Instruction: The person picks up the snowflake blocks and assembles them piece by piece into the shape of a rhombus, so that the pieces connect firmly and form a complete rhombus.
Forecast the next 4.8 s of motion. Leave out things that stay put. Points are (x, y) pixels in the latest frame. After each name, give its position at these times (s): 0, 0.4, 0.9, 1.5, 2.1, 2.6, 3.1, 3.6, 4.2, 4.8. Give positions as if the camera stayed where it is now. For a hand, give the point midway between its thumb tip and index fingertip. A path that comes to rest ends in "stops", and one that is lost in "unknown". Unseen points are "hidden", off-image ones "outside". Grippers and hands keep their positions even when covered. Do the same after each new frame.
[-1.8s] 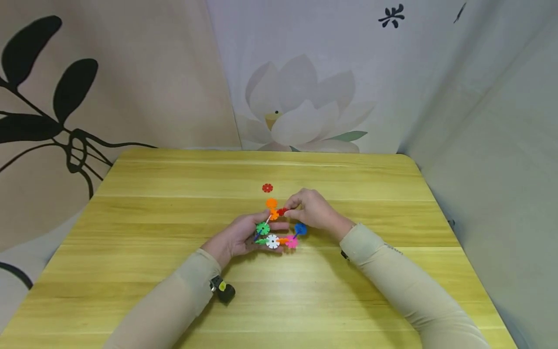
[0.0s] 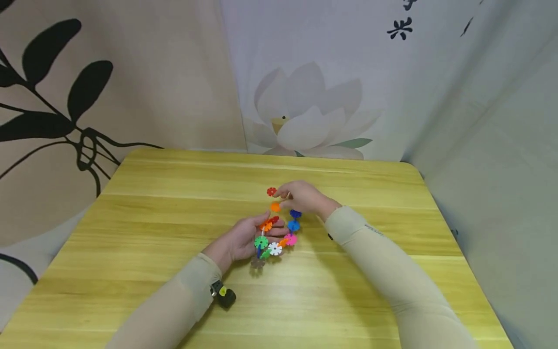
multicolored snowflake block assembly: (276, 241) (273, 241) (273, 235) (275, 232) (277, 230) (278, 231) (279, 233) (275, 233) (252, 211) (245, 204)
orange snowflake block: (276, 207) (276, 206) (289, 191) (291, 195) (289, 202) (289, 205) (288, 208) (282, 210) (254, 189) (245, 182)
red snowflake block: (273, 220) (271, 219) (271, 214) (275, 210) (278, 207) (279, 209) (279, 211) (274, 214) (246, 194) (237, 188)
left hand: (271, 217) (269, 216) (271, 213) (275, 210) (277, 206) (278, 209) (277, 208) (271, 210) (242, 191) (232, 183)
right hand: (272, 202) (269, 209) (282, 189) (288, 192) (285, 198) (285, 201) (283, 205) (282, 202) (285, 192) (269, 198)

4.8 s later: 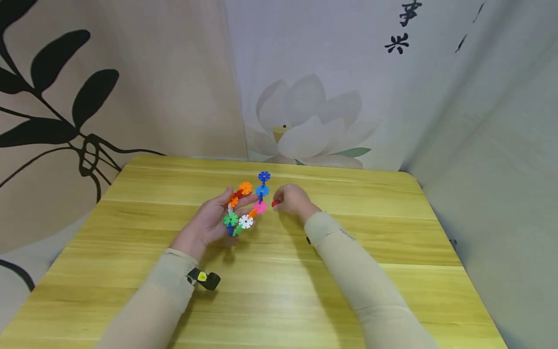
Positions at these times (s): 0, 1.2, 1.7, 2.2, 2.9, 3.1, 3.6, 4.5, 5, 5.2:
multicolored snowflake block assembly: (246, 210) (264, 220) (259, 219) (267, 220) stops
orange snowflake block: (246, 188) (268, 199) (264, 198) (275, 201) stops
red snowflake block: (276, 203) hidden (287, 205) (302, 172) (284, 192) stops
red snowflake block: (238, 194) (259, 204) (257, 202) (266, 204) stops
left hand: (233, 189) (258, 199) (253, 196) (263, 199) (266, 199) (267, 200) (267, 201) (260, 200) stops
right hand: (269, 205) (280, 206) (280, 208) (298, 173) (281, 191) (281, 193) (280, 198) (289, 182) (284, 185) (284, 186)

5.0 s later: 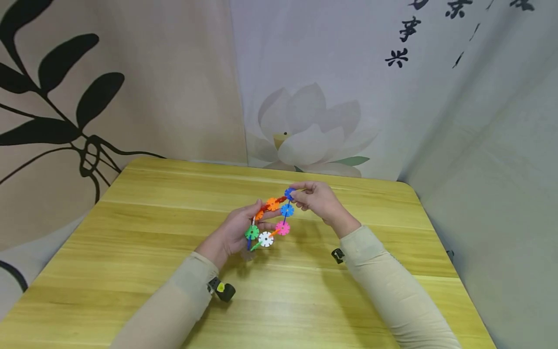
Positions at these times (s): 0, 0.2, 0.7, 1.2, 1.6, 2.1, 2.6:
multicolored snowflake block assembly: (269, 224) (268, 224) (272, 224) (270, 220) (274, 219) (283, 220) (282, 221)
red snowflake block: (282, 200) (281, 200) (283, 199) (277, 196) (272, 193) (282, 197) (281, 200)
right hand: (285, 191) (284, 192) (285, 191) (286, 192) (282, 214) (291, 216) (293, 215)

